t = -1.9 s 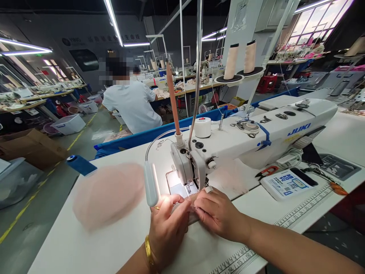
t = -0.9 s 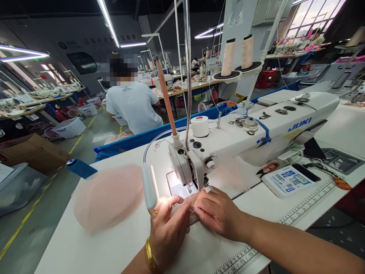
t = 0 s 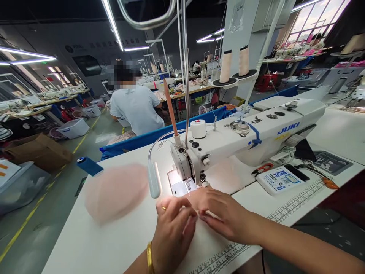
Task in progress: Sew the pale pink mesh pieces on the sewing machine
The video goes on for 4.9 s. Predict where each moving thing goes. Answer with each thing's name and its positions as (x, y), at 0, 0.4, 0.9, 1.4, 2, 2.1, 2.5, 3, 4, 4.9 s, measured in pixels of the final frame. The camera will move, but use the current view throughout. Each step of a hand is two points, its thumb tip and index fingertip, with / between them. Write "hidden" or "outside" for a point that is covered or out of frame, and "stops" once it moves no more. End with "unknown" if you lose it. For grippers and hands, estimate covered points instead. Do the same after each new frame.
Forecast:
pale pink mesh piece: (200, 227) (204, 229) (200, 223) (199, 219) (200, 217) (200, 217) (192, 202) (195, 190) (196, 204) (194, 198)
left hand: (194, 214)/(199, 221) (194, 210)/(192, 220) (189, 204)/(195, 209) (188, 202)/(195, 199) (188, 199)/(194, 195) (187, 199)/(194, 194) (184, 201)/(194, 193) (191, 197)/(188, 202) (189, 206)/(194, 212) (184, 198)/(191, 202)
right hand: (207, 218)/(207, 223) (201, 203)/(204, 206) (197, 195)/(198, 196) (200, 195)/(194, 198) (201, 191)/(194, 193) (201, 190)/(195, 193) (199, 222)/(202, 217) (200, 187)/(196, 190) (199, 219)/(210, 210) (197, 205)/(204, 204)

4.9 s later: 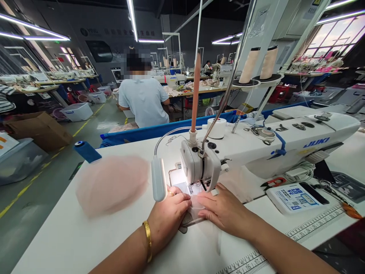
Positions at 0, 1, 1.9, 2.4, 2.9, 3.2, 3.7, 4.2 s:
pale pink mesh piece: (196, 204) (192, 198) (192, 201) (193, 201) (191, 198) (191, 197) (189, 191) (174, 222)
left hand: (185, 202)/(193, 207) (183, 199)/(186, 194) (189, 212)/(186, 225) (190, 213)/(193, 223) (184, 210)/(191, 217) (184, 207)/(192, 212) (184, 195)/(189, 199) (164, 230)/(165, 236)
right hand: (198, 212)/(206, 212) (199, 204)/(196, 196) (208, 210)/(204, 215) (209, 207)/(202, 210) (208, 204)/(195, 199) (208, 204)/(196, 201) (206, 199)/(194, 192) (186, 239)/(175, 214)

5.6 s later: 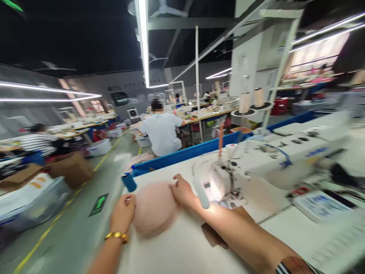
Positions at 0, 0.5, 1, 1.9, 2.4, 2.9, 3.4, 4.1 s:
pale pink mesh piece: hidden (260, 186) (257, 203) (247, 264) (252, 251) (246, 253) (247, 243) (245, 246)
right hand: (171, 187)/(171, 181) (256, 203)/(253, 198) (272, 235)/(271, 241) (240, 255)/(230, 236) (265, 241)/(253, 230) (237, 225)/(237, 222) (237, 221)/(242, 221) (233, 218)/(235, 219)

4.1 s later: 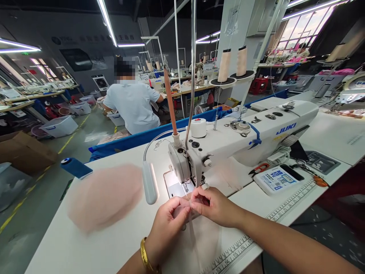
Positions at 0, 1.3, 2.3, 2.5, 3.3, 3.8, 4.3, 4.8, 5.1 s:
pale pink mesh piece: (198, 234) (197, 238) (198, 230) (199, 229) (197, 224) (198, 220) (192, 202) (190, 194) (190, 194)
left hand: (192, 205)/(190, 214) (197, 208)/(188, 212) (186, 204)/(191, 211) (183, 206)/(191, 209) (185, 204)/(191, 199) (187, 209)/(190, 198) (179, 205)/(182, 213) (184, 201)/(193, 199) (180, 199)/(189, 199)
right hand: (192, 206)/(195, 207) (196, 207)/(198, 211) (195, 197)/(193, 198) (196, 196)/(193, 202) (199, 193)/(193, 197) (199, 195)/(192, 197) (199, 200)/(197, 206) (199, 189)/(197, 192) (197, 191)/(196, 193)

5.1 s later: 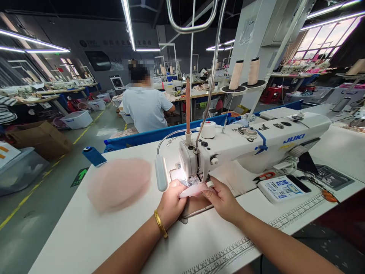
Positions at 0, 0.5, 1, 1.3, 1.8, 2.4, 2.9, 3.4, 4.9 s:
pale pink mesh piece: (194, 190) (194, 192) (200, 216) (200, 213) (199, 204) (194, 193) (194, 201) (194, 197) (190, 187)
left hand: (184, 194)/(193, 195) (192, 198)/(192, 204) (195, 213)/(197, 223) (193, 211)/(196, 222) (185, 204)/(190, 212) (184, 195)/(191, 200) (187, 207)/(196, 215) (185, 196)/(193, 202) (186, 196)/(185, 189)
right hand: (202, 187)/(200, 190) (203, 186)/(202, 191) (206, 219)/(205, 216) (205, 216)/(203, 212) (204, 205)/(199, 203) (203, 191)/(197, 195) (204, 210)/(204, 212) (203, 201)/(201, 204) (202, 188)/(195, 184)

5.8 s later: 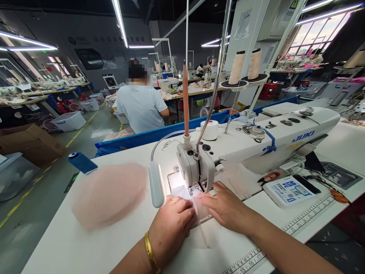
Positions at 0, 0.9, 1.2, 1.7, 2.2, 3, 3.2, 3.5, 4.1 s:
pale pink mesh piece: (197, 210) (198, 214) (198, 214) (195, 211) (193, 200) (196, 205) (196, 201) (194, 204) (192, 193)
left hand: (191, 212)/(196, 217) (192, 218)/(196, 222) (192, 215)/(196, 220) (184, 218)/(196, 208) (195, 206)/(193, 202) (191, 213)/(198, 220) (189, 209)/(196, 211) (186, 215)/(195, 221) (185, 196)/(188, 204)
right hand: (211, 203)/(203, 207) (208, 207)/(202, 213) (209, 207)/(203, 214) (205, 228)/(200, 217) (200, 198)/(199, 207) (203, 209)/(208, 216) (205, 203)/(207, 211) (208, 208)/(203, 217) (203, 199)/(194, 198)

